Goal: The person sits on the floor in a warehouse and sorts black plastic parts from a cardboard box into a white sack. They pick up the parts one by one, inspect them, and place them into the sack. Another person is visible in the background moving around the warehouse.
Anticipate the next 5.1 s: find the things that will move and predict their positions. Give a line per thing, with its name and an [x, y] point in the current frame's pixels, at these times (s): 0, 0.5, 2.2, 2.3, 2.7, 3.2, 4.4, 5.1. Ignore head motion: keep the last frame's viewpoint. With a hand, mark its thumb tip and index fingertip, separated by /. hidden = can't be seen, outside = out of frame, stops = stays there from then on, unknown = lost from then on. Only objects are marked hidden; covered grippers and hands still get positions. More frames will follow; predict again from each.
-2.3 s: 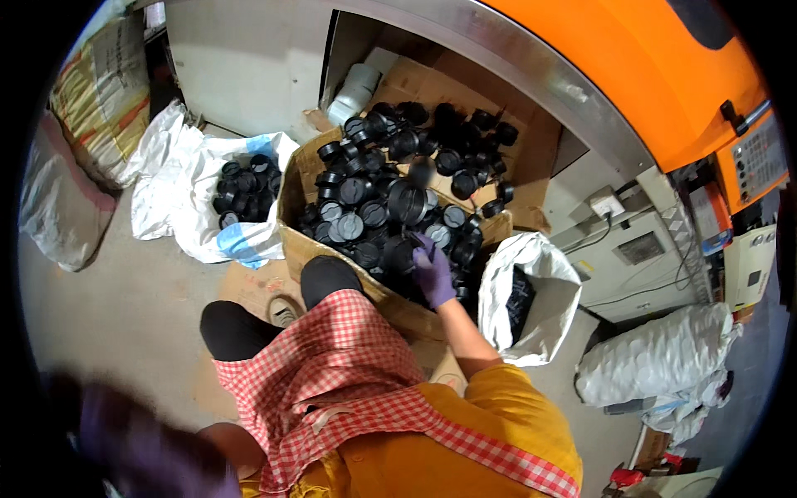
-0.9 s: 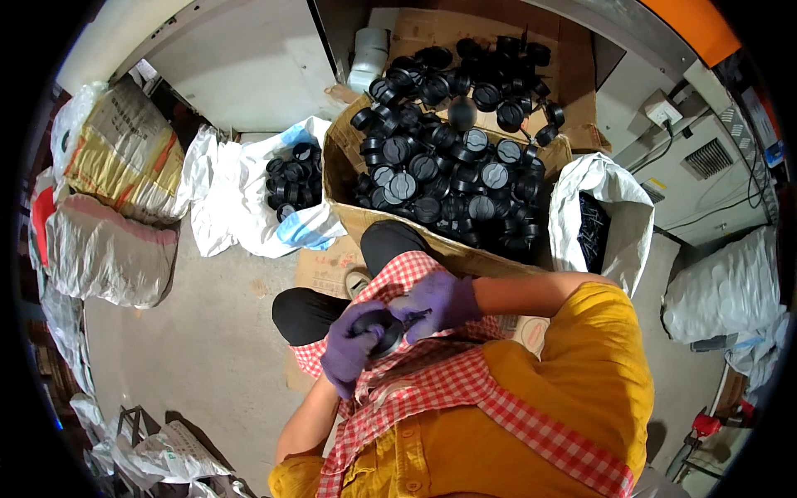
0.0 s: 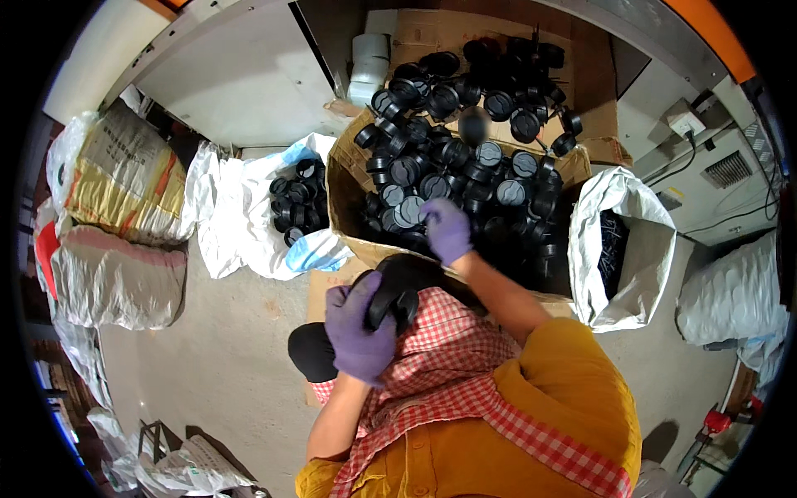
pair of black plastic caps: hidden [451, 180] [422, 316] [422, 320] hidden hidden hidden hidden
pair of black plastic caps: hidden hidden hidden hidden [507, 194] [425, 275] [428, 325] hidden
left hand: [373, 307]/[367, 272] [358, 291]/[343, 269] [414, 329]/[423, 300] [411, 329]/[421, 301] [355, 265]/[328, 230] [398, 291]/[403, 273] [417, 335]/[412, 302] [369, 280]/[349, 248]
right hand: [426, 218]/[419, 211] [447, 189]/[444, 186] [445, 244]/[435, 237] [453, 234]/[444, 228] [503, 199]/[509, 185] [431, 317]/[415, 307] [414, 278]/[411, 272] [474, 187]/[467, 180]

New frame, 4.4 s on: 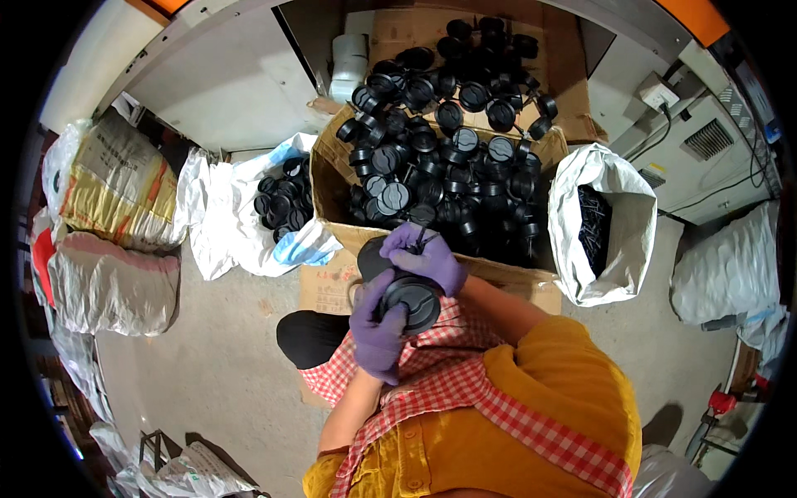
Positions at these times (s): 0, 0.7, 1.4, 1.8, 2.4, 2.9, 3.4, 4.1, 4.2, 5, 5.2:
pair of black plastic caps: hidden [451, 178] [390, 295] [389, 326] [328, 390] [399, 305] [408, 315] [237, 211] [250, 201] hidden hidden
bunch of black plastic caps: [391, 85] [391, 85] [391, 85] [391, 85] [391, 85] [391, 85] [391, 85] [391, 85] [391, 85] [392, 94] [389, 120]
left hand: [397, 309]/[391, 277] [352, 262]/[332, 232] [367, 311]/[390, 282] [382, 333]/[387, 307] [355, 382]/[365, 365] [398, 325]/[400, 298] [395, 324]/[399, 289] [236, 215]/[211, 203] [257, 206]/[229, 205] [375, 210]/[371, 194] [376, 215]/[374, 199]
right hand: [393, 256]/[390, 249] [453, 174]/[446, 168] [418, 294]/[400, 280] [408, 329]/[403, 313] [474, 335]/[472, 332] [411, 260]/[403, 254] [550, 189]/[551, 184] [569, 185]/[567, 177] [517, 177]/[515, 171] [364, 112]/[365, 93] [377, 129]/[376, 111]

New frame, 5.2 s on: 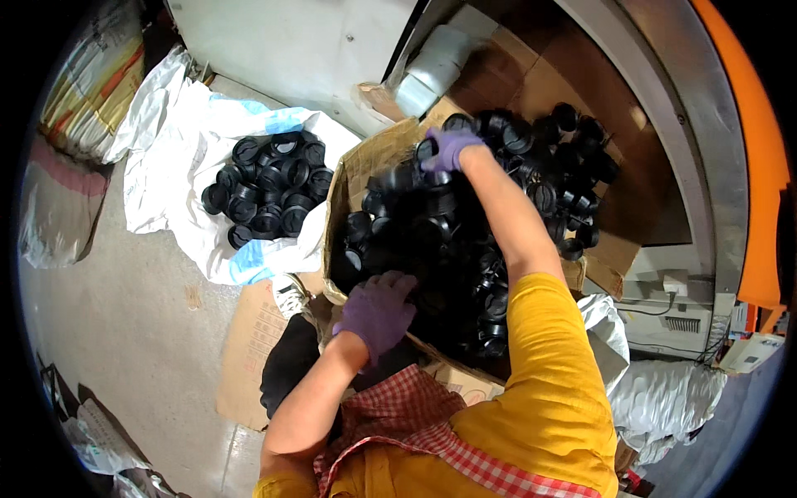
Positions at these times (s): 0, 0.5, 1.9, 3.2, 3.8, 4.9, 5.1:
bunch of black plastic caps: [438, 154] [445, 227] hidden hidden hidden hidden hidden
pair of black plastic caps: hidden hidden [355, 488] [465, 359] [417, 427] [462, 436] [347, 360]
pair of black plastic caps: hidden hidden hidden hidden [499, 266] [499, 266] [494, 249]
left hand: [409, 306]/[410, 279] [387, 309]/[382, 280] [361, 496]/[360, 464] [443, 389]/[433, 350] [402, 429]/[404, 397] [448, 439]/[476, 426] [332, 362]/[324, 335]
right hand: [427, 165]/[433, 137] [474, 251]/[473, 236] [511, 422]/[503, 425] [471, 369]/[469, 365] [442, 431]/[430, 408] [474, 288]/[471, 278] [480, 250]/[490, 235]

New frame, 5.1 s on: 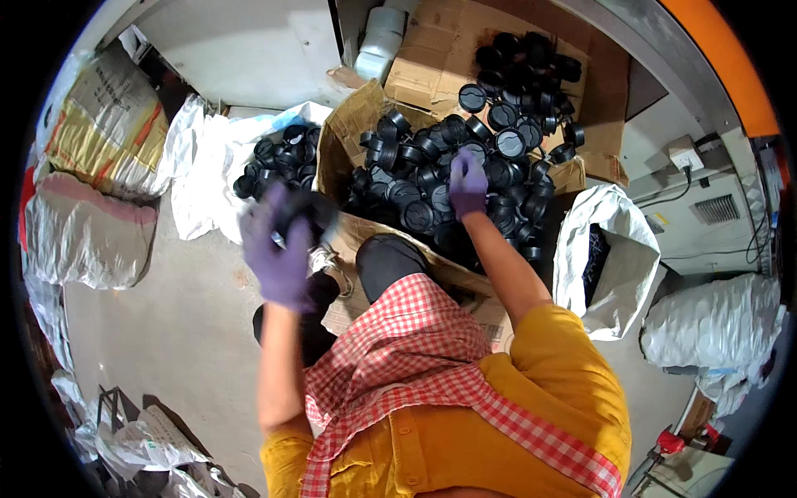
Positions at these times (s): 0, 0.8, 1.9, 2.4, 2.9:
pair of black plastic caps: [468, 159] [411, 267] [423, 296] hidden hidden
pair of black plastic caps: hidden hidden hidden [443, 205] [485, 221]
left hand: [297, 224]/[281, 191] [398, 279]/[398, 245] [414, 316]/[419, 279] [345, 245]/[317, 203] [448, 275]/[445, 256]
right hand: [457, 163]/[464, 150] [426, 278]/[424, 264] [422, 235]/[418, 231] [458, 206]/[458, 199] [506, 245]/[511, 223]

